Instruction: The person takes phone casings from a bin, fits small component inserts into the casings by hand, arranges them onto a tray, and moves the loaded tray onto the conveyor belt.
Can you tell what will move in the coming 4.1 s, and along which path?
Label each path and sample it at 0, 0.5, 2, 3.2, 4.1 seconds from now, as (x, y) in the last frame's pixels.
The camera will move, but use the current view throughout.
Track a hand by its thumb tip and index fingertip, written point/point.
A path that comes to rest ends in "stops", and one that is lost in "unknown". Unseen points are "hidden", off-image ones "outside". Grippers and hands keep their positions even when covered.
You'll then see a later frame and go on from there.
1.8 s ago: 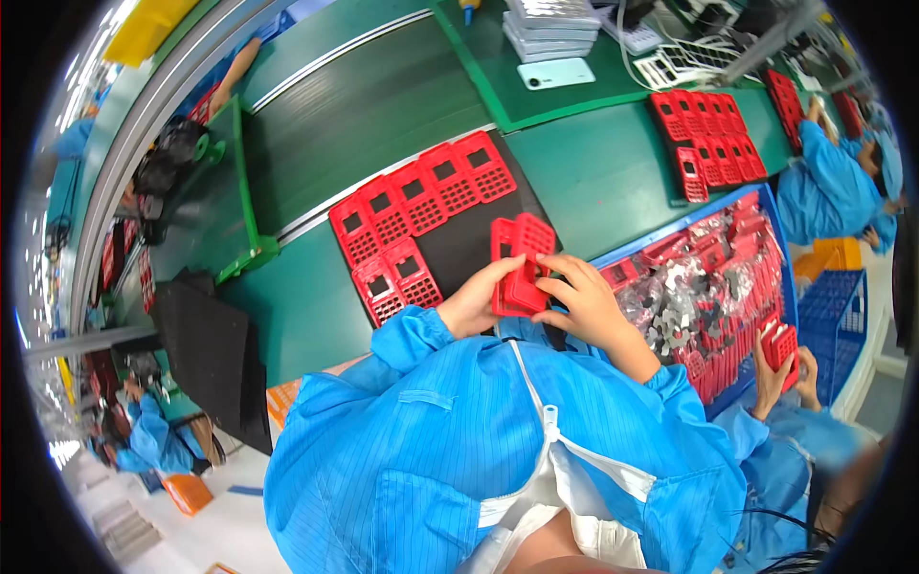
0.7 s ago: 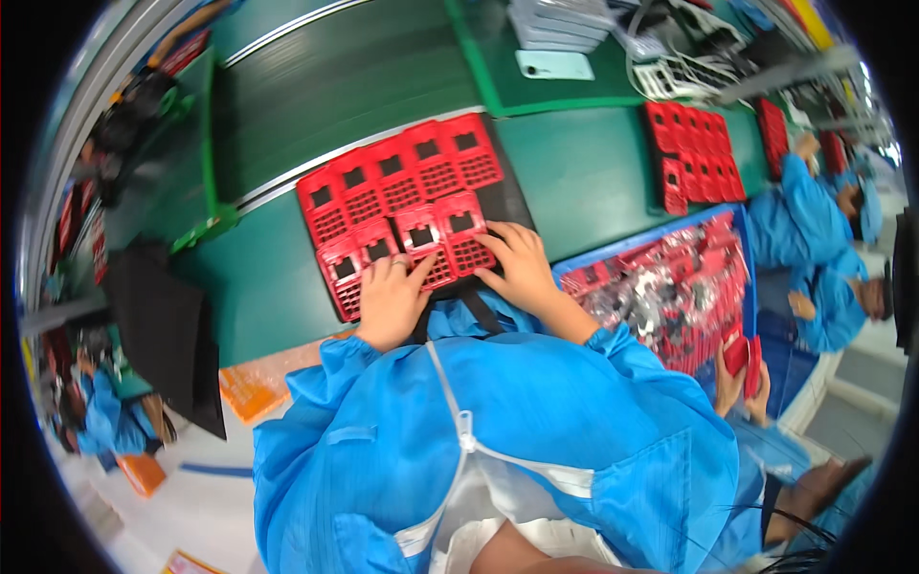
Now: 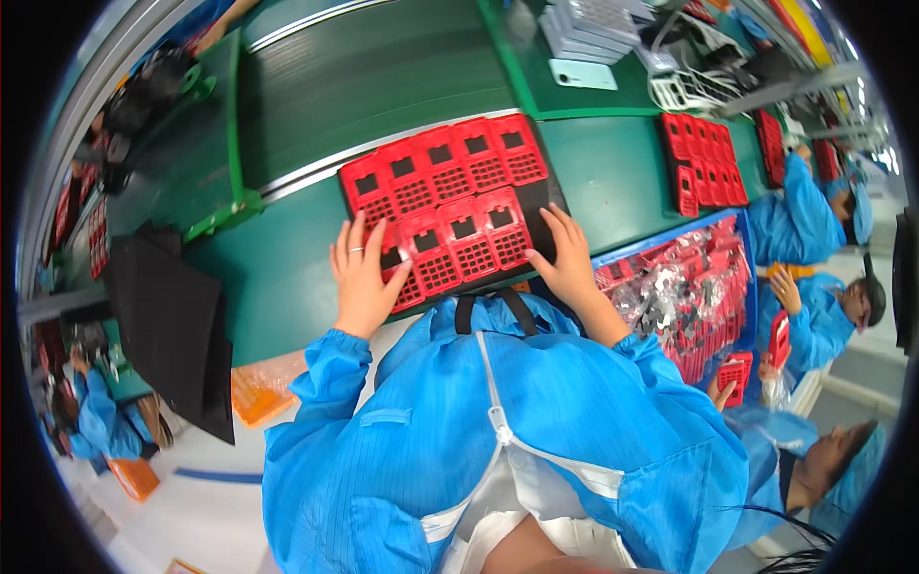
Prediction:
red phone casing: hidden hidden (622, 291) (603, 284) (547, 229)
red phone casing: hidden hidden hidden (593, 257) (368, 305)
left hand: (405, 265)/(384, 223) (505, 233)/(508, 196) (637, 298)/(630, 279) (593, 249)/(605, 258) (362, 306)/(362, 290)
right hand: (532, 252)/(546, 211) (633, 255)/(644, 237) (685, 285)/(696, 281) (603, 322)/(612, 293) (569, 227)/(571, 214)

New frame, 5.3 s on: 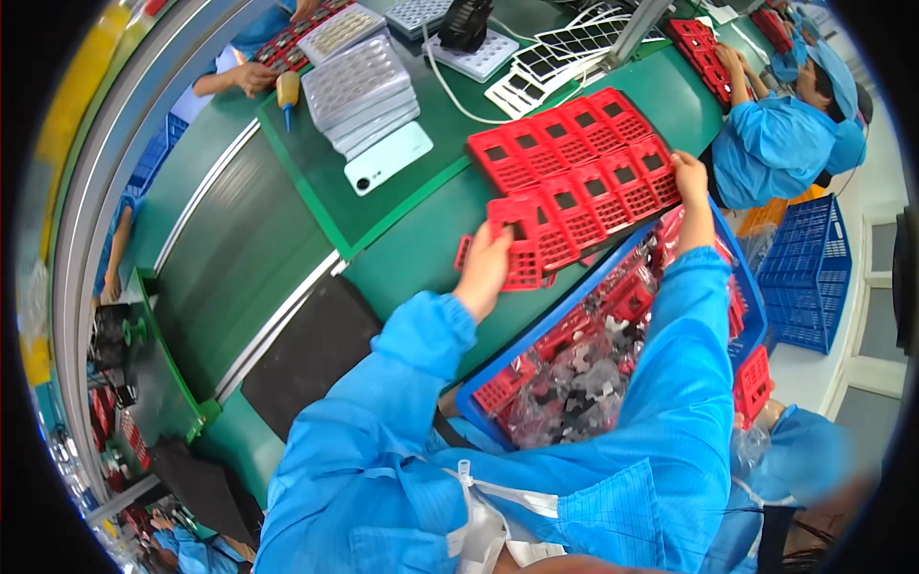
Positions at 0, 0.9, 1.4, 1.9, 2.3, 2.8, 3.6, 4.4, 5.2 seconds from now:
black tray loaded with red casings: (582, 175) (599, 161) stops
red phone casing: (514, 244) (381, 340) (282, 426) (267, 419) stops
red phone casing: hidden (561, 217) (331, 396) (341, 440) (382, 444) (313, 403) (281, 401) stops
red phone casing: hidden hidden hidden hidden hidden hidden (403, 321) (395, 460) (321, 382)
left hand: (500, 229)/(504, 217) (370, 337)/(374, 321) (274, 439)/(251, 425) (306, 446)/(307, 439) (341, 445)/(345, 439) (313, 445)/(294, 419) (292, 449)/(273, 432) (378, 483)/(377, 465) (318, 420)/(281, 395)
right hand: (664, 151)/(665, 148) (572, 244)/(577, 205) (307, 411)/(305, 396) (339, 441)/(352, 444) (447, 452)/(447, 454) (423, 445)/(434, 439) (372, 340)/(366, 305) (389, 455)/(394, 451) (405, 440)/(399, 421)

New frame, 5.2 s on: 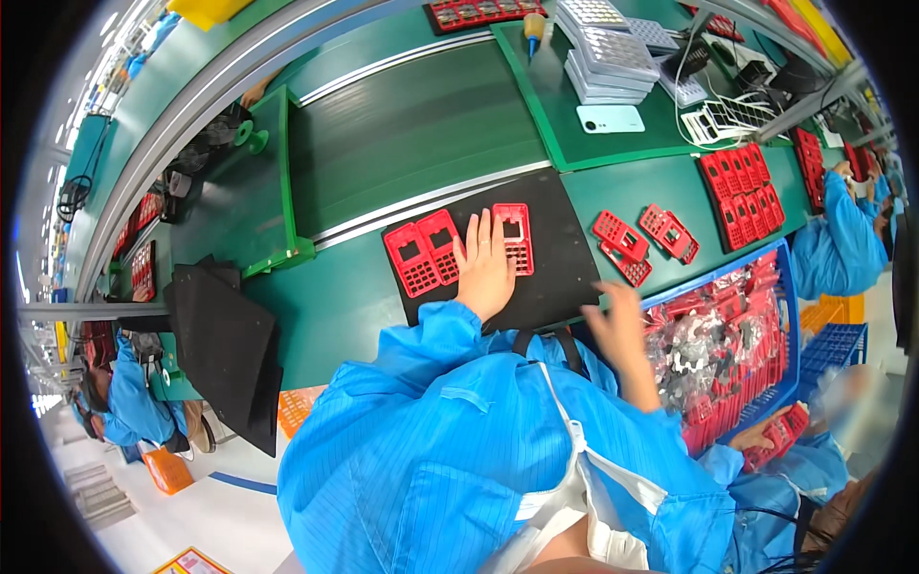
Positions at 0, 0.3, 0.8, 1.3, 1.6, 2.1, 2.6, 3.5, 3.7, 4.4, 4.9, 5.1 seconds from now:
red phone casing: (513, 238) (503, 235) (481, 224) stops
red phone casing: (620, 234) (620, 234) (621, 228) (577, 328) (521, 332) (469, 317) (425, 322) (523, 230) stops
red phone casing: (629, 264) (629, 264) (629, 264) (629, 264) (629, 264) (629, 264) (632, 253) (567, 243) (519, 283) (537, 290) (569, 229) (564, 227)
left hand: (513, 263)/(499, 218) (448, 296)/(429, 256) (451, 284)/(438, 254) (560, 335)/(564, 320) (515, 340)/(519, 332) (463, 331)/(472, 312) (423, 336)/(430, 321) (521, 263)/(514, 255) (517, 279)/(524, 274) (527, 276)/(541, 277) (454, 280)/(439, 232) (446, 281)/(438, 238)
right hand: (596, 312)/(606, 288) (513, 276)/(507, 243) (620, 247)/(636, 219) (607, 311)/(607, 307) (674, 312)/(674, 316) (624, 289)/(636, 277) (620, 275)/(626, 279) (542, 277)/(550, 279) (547, 282)/(551, 278) (638, 306)/(654, 290) (560, 254)/(573, 210) (542, 268)/(544, 211)

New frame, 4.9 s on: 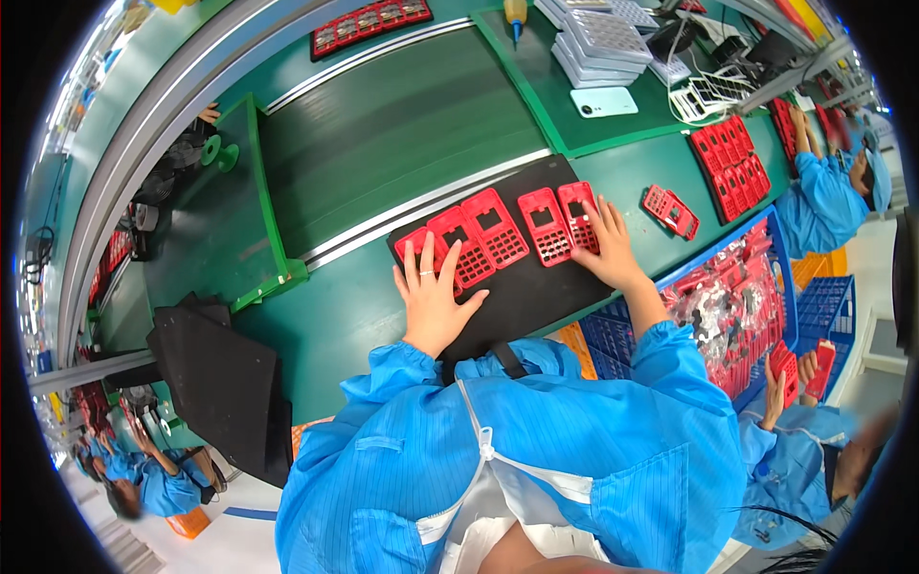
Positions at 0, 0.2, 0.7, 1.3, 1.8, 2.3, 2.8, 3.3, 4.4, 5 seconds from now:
red phone casing: (547, 227) (542, 227) (524, 204) stops
red phone casing: (582, 220) (576, 218) (559, 193) stops
red phone casing: (672, 211) (672, 211) (672, 211) (638, 205) (523, 285) (512, 319) (504, 328) (502, 277) (588, 280) (592, 293)
red phone casing: (658, 204) (658, 204) (648, 198) (635, 191) (506, 305) (501, 314) (489, 314) (521, 284) (599, 273) (525, 328)
left hand: (481, 293)/(459, 244) (469, 295)/(454, 250) (458, 276)/(440, 238) (475, 293)/(472, 268) (526, 303)/(525, 268) (515, 312)/(534, 302) (493, 300)/(530, 301) (515, 273)/(508, 229) (566, 267)/(568, 264) (479, 334)/(447, 300)
right hand: (582, 248)/(591, 201) (565, 265)/(562, 206) (628, 185)/(650, 154) (632, 219)/(655, 200) (506, 317)/(529, 280) (526, 282)/(532, 286) (684, 245)/(685, 245) (544, 288)/(541, 307) (587, 309)/(592, 266) (616, 295)/(605, 285)

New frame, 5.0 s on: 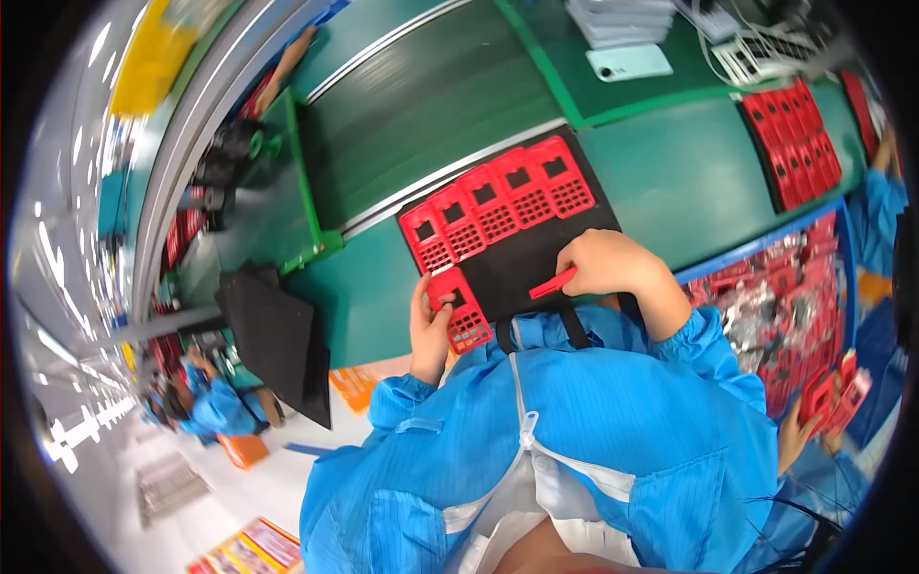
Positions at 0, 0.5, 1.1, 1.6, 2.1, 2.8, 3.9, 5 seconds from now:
red phone casing: (553, 283) (558, 274) (483, 295) stops
red phone casing: hidden hidden hidden hidden hidden (708, 169) (586, 244) (628, 332)
left hand: (448, 305)/(424, 273) (467, 351)/(458, 317) (463, 339)/(458, 313) (464, 299)/(457, 278) (548, 287)/(552, 262) (494, 296)/(489, 276) (567, 261)/(571, 235) (631, 333)/(634, 314)
right hand: (575, 289)/(572, 275) (557, 306)/(549, 283) (504, 317)/(482, 303) (574, 244)/(567, 237) (677, 259)/(678, 248) (684, 182)/(703, 164) (748, 264)/(751, 265) (683, 302)/(690, 315)

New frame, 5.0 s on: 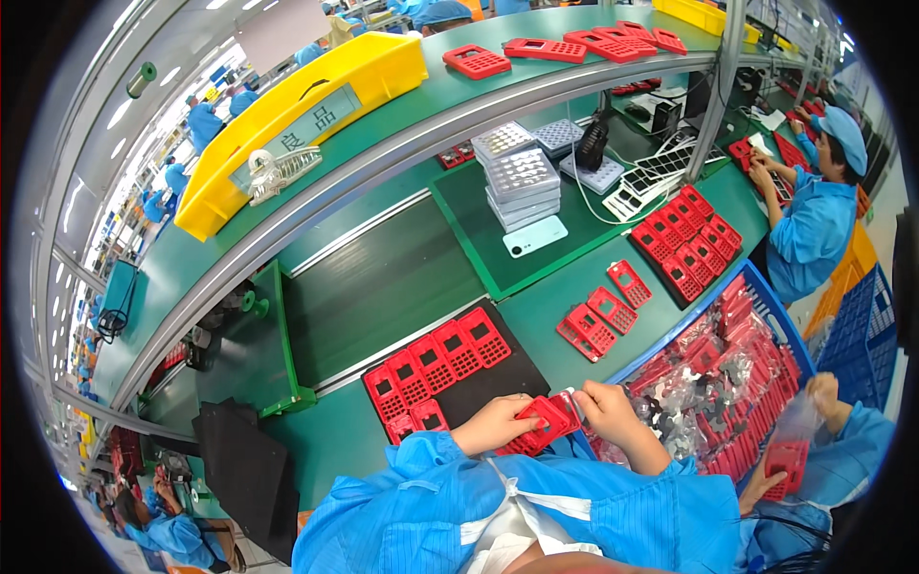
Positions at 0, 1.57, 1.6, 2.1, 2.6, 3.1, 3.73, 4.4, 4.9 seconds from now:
red phone casing: (540, 425) (500, 423) (497, 424) (505, 419) (525, 442) (509, 440) (378, 463) (462, 437) (490, 396)
red phone casing: (560, 413) (507, 409) (503, 410) (510, 402) (532, 431) (510, 422) (360, 451) (470, 426) (542, 384)
red phone casing: (592, 327) (592, 327) (591, 329) (592, 331) (538, 407) (508, 406) (483, 416) (445, 404) (445, 404)
left hand: (540, 424)/(543, 412) (509, 416)/(511, 409) (506, 418)/(508, 410) (505, 418)/(510, 405) (524, 434)/(529, 421) (508, 426)/(515, 414) (366, 452)/(366, 444) (453, 428)/(463, 419) (485, 392)/(487, 380)
right hand: (579, 392)/(592, 402) (566, 345)/(571, 331) (573, 343)/(580, 326) (587, 339)/(590, 330) (547, 377)/(546, 380) (598, 408)/(598, 396) (489, 411)/(495, 396) (468, 420)/(468, 408) (548, 385)/(552, 371)

